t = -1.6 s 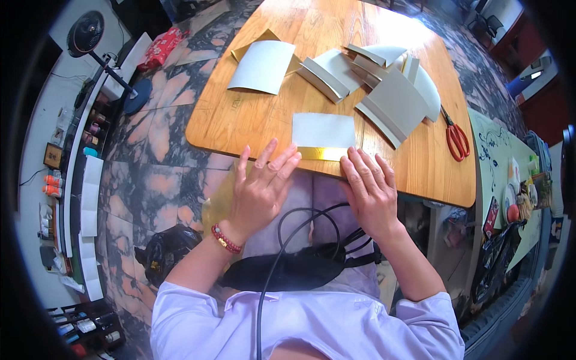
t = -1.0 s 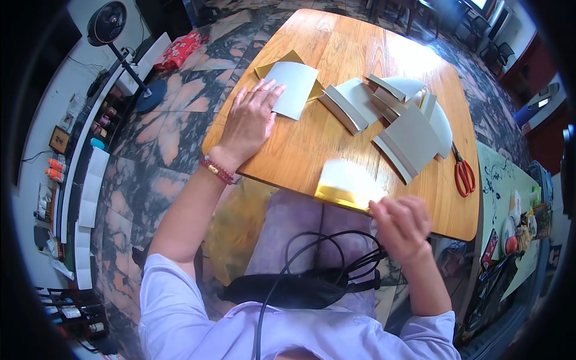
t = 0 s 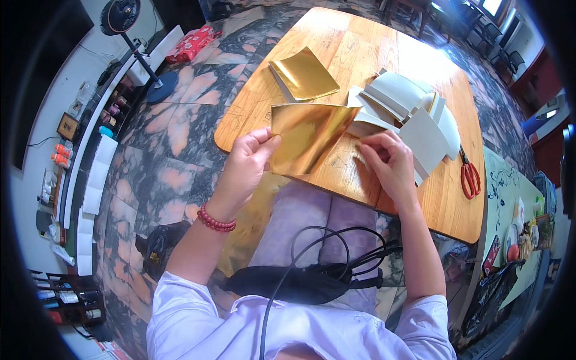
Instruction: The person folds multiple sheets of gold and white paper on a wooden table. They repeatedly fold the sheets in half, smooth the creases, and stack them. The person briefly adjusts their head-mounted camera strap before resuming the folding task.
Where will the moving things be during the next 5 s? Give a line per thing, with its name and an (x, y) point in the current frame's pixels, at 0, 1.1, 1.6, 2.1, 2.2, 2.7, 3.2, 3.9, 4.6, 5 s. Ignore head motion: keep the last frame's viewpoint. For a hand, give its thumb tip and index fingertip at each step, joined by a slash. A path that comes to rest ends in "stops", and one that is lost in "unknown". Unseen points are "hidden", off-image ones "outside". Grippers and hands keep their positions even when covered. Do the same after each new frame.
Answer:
gold and white paper sheet: (309, 137) (325, 149) (320, 139) (344, 173) (345, 175) (351, 170) stops
left hand: (276, 139)/(285, 141) (287, 139)/(300, 141) (283, 136)/(287, 132) (331, 207)/(344, 188) (332, 213)/(346, 194) (333, 180)/(334, 169) (334, 165)/(339, 151) (330, 158)/(339, 147) (351, 219)/(369, 181) (351, 214)/(367, 182)
right hand: (362, 148)/(366, 144) (359, 147)/(353, 140) (364, 146)/(375, 126) (377, 204)/(371, 184) (377, 212)/(370, 197) (374, 189)/(378, 187) (377, 180)/(385, 176) (374, 178)/(376, 174) stops

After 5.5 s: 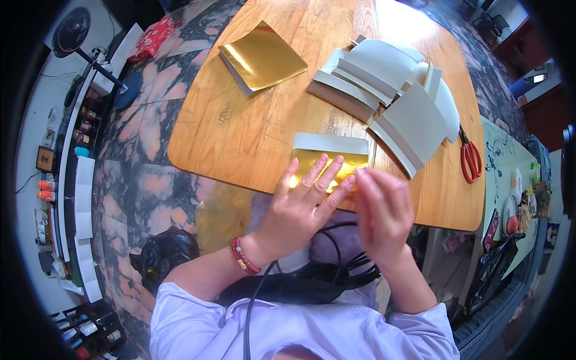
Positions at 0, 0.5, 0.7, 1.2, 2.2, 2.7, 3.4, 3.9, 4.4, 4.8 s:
left hand: (331, 207)/(347, 180) (291, 206)/(312, 183) (289, 202)/(310, 182) (298, 203)/(318, 183) (272, 206)/(288, 188) (306, 171)/(305, 126) (308, 178)/(305, 140) (304, 177)/(306, 155) (302, 172)/(298, 160) (298, 172)/(296, 166)
right hand: (356, 194)/(360, 170) (328, 216)/(331, 182) (346, 215)/(346, 186) (366, 207)/(361, 182) (365, 209)/(364, 185) (365, 211)/(363, 186) (353, 169)/(358, 134) (357, 185)/(362, 174) (364, 175)/(368, 166) (365, 174)/(367, 167)

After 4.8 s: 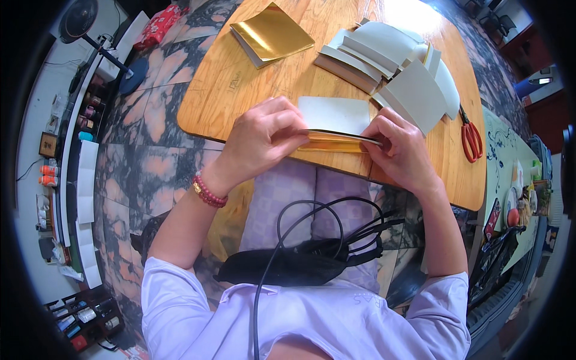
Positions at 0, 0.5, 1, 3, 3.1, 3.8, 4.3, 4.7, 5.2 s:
left hand: (303, 138)/(301, 132) (292, 142)/(303, 138) (290, 154)/(305, 143) (328, 174)/(334, 135) (332, 174)/(340, 136) (308, 168)/(320, 139) (306, 166)/(318, 148) (309, 146)/(302, 144) (309, 139)/(295, 138)
right hand: (367, 144)/(370, 136) (372, 154)/(368, 145) (373, 168)/(364, 145) (343, 174)/(358, 138) (343, 174)/(358, 137) (345, 175)/(359, 137) (350, 168)/(353, 153) (355, 149)/(365, 147) (355, 141)/(378, 145)

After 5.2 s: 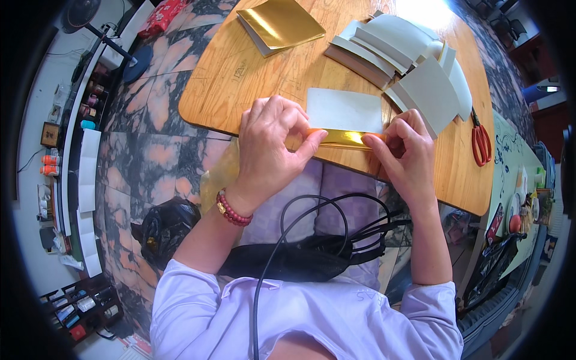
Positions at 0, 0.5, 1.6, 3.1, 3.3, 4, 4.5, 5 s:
gold and white paper sheet: (344, 119) (344, 118) (341, 118) (344, 125) (344, 148) (388, 37) stops
gold and white paper sheet: (281, 22) (281, 22) (281, 22) (281, 22) (281, 22) (284, 21) (275, 32) (317, 116)
left hand: (317, 133)/(302, 132) (316, 132)/(301, 131) (344, 181)/(361, 144) (284, 162)/(288, 128) (275, 137)/(273, 104) (265, 51)/(276, 33) (257, 16)/(262, 13) (294, 66)/(303, 65)
right hand: (365, 137)/(388, 143) (363, 136)/(387, 145) (377, 155)/(375, 126) (362, 173)/(369, 150) (370, 179)/(370, 171) (383, 75)/(393, 71) (372, 83)/(392, 51) (357, 116)/(355, 113)

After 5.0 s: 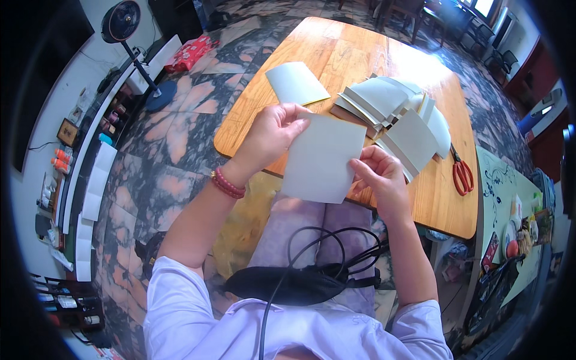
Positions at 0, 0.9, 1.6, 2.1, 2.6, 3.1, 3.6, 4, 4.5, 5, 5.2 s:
gold and white paper sheet: (323, 158) (324, 201) (341, 170) (345, 170) (344, 162) (346, 162) (352, 151) (359, 122) (358, 136) (367, 121) (353, 156)
left hand: (308, 120)/(314, 120) (326, 184)/(348, 170) (331, 213)/(338, 191) (335, 179)/(340, 169) (330, 159)/(336, 153) (332, 154)/(338, 150) (334, 135)/(341, 132) (342, 112)/(347, 103) (349, 114)/(354, 103) (349, 117)/(357, 113) (347, 191)/(358, 188)
right hand: (353, 159)/(352, 157) (362, 196)/(361, 172) (348, 211)/(346, 201) (370, 191)/(381, 180) (364, 183)/(368, 175) (360, 187)/(366, 176) (364, 171)/(371, 161) (371, 136)/(373, 136) (372, 139)/(368, 139) (379, 132)/(375, 116) (382, 165)/(368, 148)

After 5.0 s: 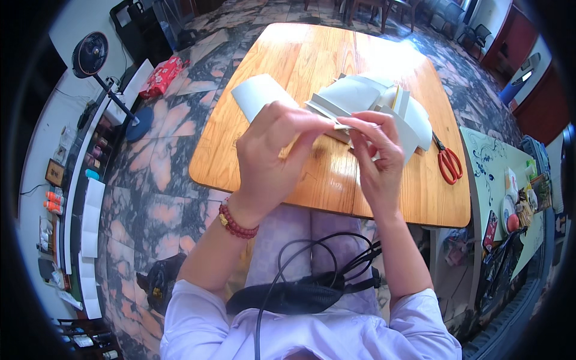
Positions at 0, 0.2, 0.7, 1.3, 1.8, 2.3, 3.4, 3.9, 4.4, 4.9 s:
gold and white paper sheet: (335, 131) (326, 170) (321, 187) (327, 176) (326, 177) (327, 177) (323, 174) stops
left hand: (315, 131)/(321, 126) (325, 206)/(335, 203) (324, 222)/(334, 220) (316, 174)/(324, 165) (314, 173)/(323, 166) (313, 175)/(322, 168) (342, 224)/(338, 179) (337, 222)/(336, 180) (311, 218)/(318, 189) (295, 217)/(309, 192)
right hand: (352, 138)/(344, 122) (360, 171)/(342, 157) (359, 214)/(348, 200) (347, 184)/(354, 175) (348, 184)/(349, 179) (346, 186)/(350, 183) (350, 187)/(351, 184) (351, 187)/(350, 179) (322, 223)/(323, 188) (352, 211)/(344, 191)

